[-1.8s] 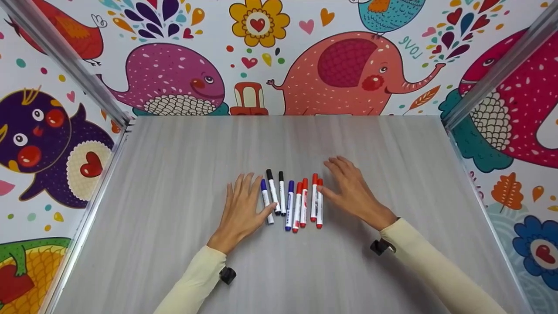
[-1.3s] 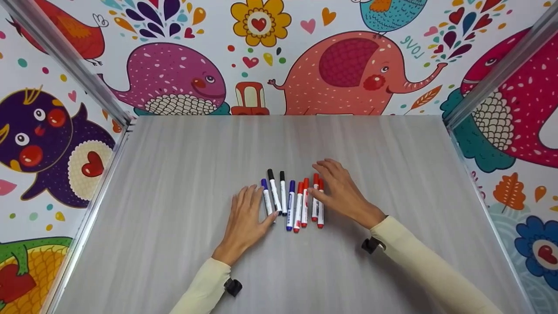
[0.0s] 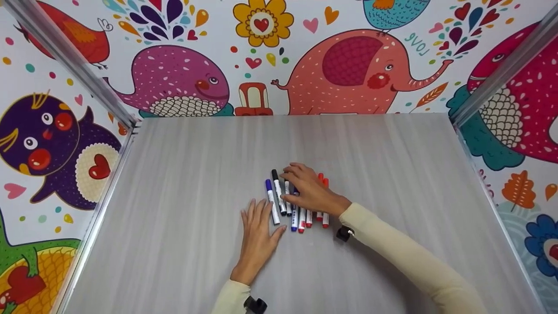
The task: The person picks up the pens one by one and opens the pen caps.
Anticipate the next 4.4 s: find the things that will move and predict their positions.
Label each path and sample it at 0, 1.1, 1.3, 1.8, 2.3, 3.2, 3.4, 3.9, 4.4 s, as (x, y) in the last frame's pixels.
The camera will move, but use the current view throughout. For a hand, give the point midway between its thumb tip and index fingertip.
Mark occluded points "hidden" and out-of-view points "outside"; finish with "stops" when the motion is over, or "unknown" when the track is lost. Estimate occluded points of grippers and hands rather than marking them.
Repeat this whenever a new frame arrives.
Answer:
white marker with purple tip: (273, 207) (273, 207) (274, 206) (273, 206) (280, 205) (301, 206) (302, 204) (301, 199) (300, 198)
purple marker cap: (269, 185) (269, 185) (269, 184) (270, 182) (279, 178) (320, 184) (323, 186) (326, 193) (325, 199)
left hand: (278, 219) (277, 218) (277, 218) (275, 217) (280, 214) (303, 212) (306, 209) (308, 203) (308, 204)
right hand: (280, 190) (268, 189) (269, 189) (270, 187) (280, 183) (316, 188) (318, 189) (319, 196) (315, 207)

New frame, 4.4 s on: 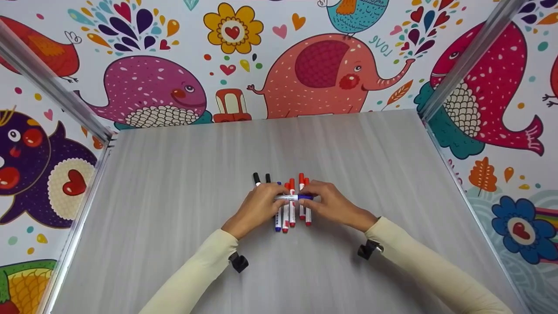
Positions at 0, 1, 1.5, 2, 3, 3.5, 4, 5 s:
white marker with purple tip: (281, 198) (283, 197) (238, 181) (237, 184) (222, 191) (216, 194) stops
purple marker cap: (305, 197) (303, 194) (352, 165) (349, 172) (352, 175) (357, 177) stops
left hand: (290, 203) (289, 200) (241, 185) (241, 189) (227, 195) (220, 199) (218, 199) (221, 196)
right hand: (296, 206) (299, 201) (346, 172) (344, 176) (350, 181) (356, 183) (357, 184) (344, 180)

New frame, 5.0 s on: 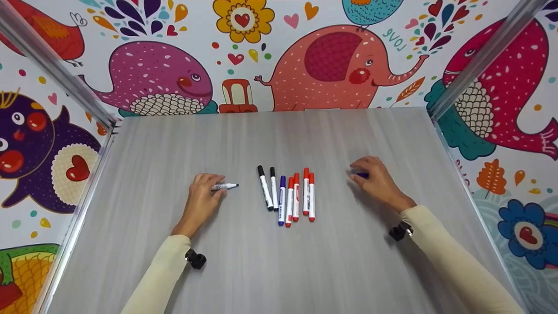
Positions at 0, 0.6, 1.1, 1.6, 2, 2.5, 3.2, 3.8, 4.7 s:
white marker with black tip: (266, 193) (266, 193) (266, 193) (266, 193) (266, 193) (266, 193) (265, 192) (279, 196) (283, 202)
black marker cap: (261, 171) (261, 171) (261, 171) (261, 171) (261, 171) (261, 171) (262, 172) (276, 170) (304, 188)
left hand: (225, 188) (242, 195) (255, 200) (264, 203) (268, 204) (271, 203) (272, 204) (280, 202) (291, 203)
right hand: (350, 176) (325, 176) (306, 177) (288, 178) (276, 179) (264, 176) (262, 178) (275, 174) (295, 192)

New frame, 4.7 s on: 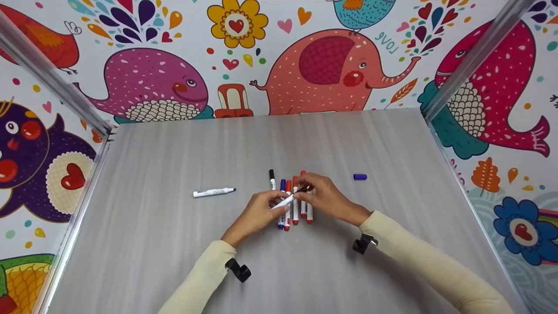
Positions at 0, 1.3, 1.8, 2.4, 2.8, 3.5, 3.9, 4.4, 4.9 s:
white marker with black tip: (281, 204) (288, 202) (290, 203) (293, 207) (295, 208) (246, 195) (235, 199) (221, 200) (216, 202)
black marker cap: (302, 190) (308, 201) (308, 201) (308, 205) (309, 208) (345, 186) (353, 184) (359, 183) (363, 184)
left hand: (289, 206) (295, 206) (296, 206) (297, 210) (295, 211) (250, 202) (238, 204) (224, 205) (217, 206)
right hand: (293, 195) (300, 208) (300, 208) (301, 212) (303, 212) (339, 192) (347, 189) (356, 188) (362, 190)

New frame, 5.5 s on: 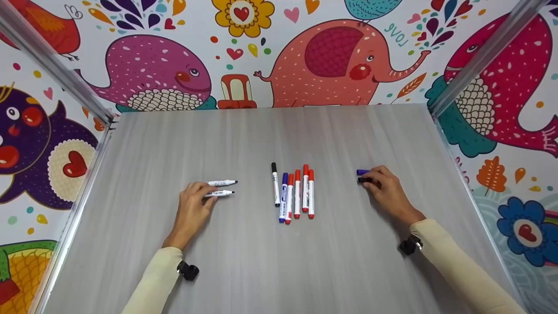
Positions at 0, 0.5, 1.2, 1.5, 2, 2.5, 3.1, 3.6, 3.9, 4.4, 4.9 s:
left hand: (217, 198) (216, 199) (216, 199) (216, 198) (220, 196) (227, 195) (235, 198) (248, 200) (255, 202) (265, 202) (270, 201)
right hand: (363, 185) (362, 185) (363, 185) (363, 184) (365, 179) (359, 176) (348, 174) (338, 172) (331, 173) (317, 174) (307, 175)

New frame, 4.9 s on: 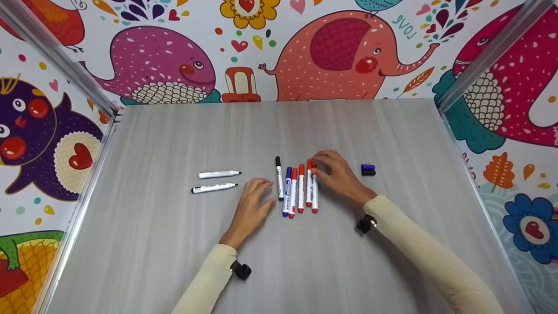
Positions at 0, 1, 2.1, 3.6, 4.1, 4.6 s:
white marker with black cap: (279, 179) (279, 179) (278, 179) (296, 187) (300, 188) (302, 189)
left hand: (274, 195) (279, 195) (281, 197) (288, 203) (293, 199) (296, 197)
right hand: (311, 170) (288, 168) (276, 168) (305, 175) (312, 181) (314, 188)

